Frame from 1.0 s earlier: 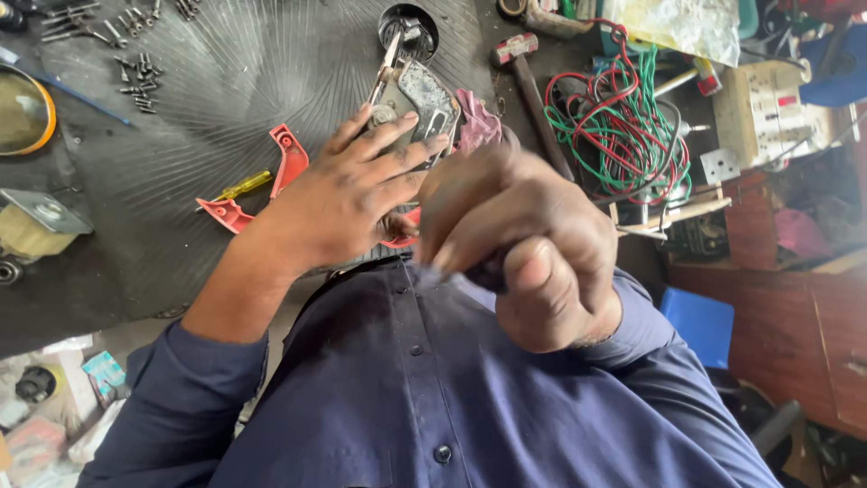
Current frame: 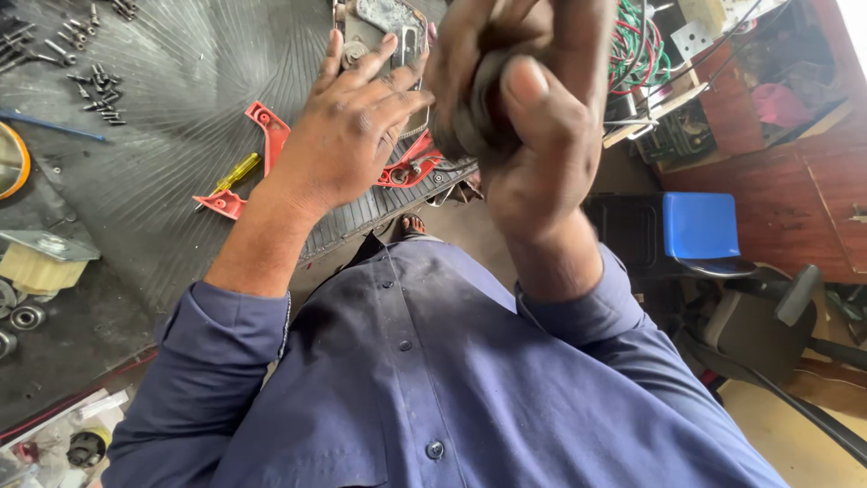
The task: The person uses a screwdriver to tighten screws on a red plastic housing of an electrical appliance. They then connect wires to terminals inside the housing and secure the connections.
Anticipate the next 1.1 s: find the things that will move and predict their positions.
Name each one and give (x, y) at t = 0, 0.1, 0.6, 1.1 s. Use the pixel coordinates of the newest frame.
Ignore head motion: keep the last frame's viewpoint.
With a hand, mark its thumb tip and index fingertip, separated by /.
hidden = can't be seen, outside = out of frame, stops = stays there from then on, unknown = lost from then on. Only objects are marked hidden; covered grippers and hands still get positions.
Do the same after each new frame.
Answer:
red-handled screwdriver: (477, 111) (495, 155) (523, 129) (504, 170)
left hand: (405, 115)/(417, 101) (404, 120)/(411, 107) (399, 118)/(422, 98) (437, 175)/(449, 118)
right hand: (519, 89)/(469, 50) (539, 137)/(480, 71) (537, 150)/(502, 78) (592, 156)/(493, 84)

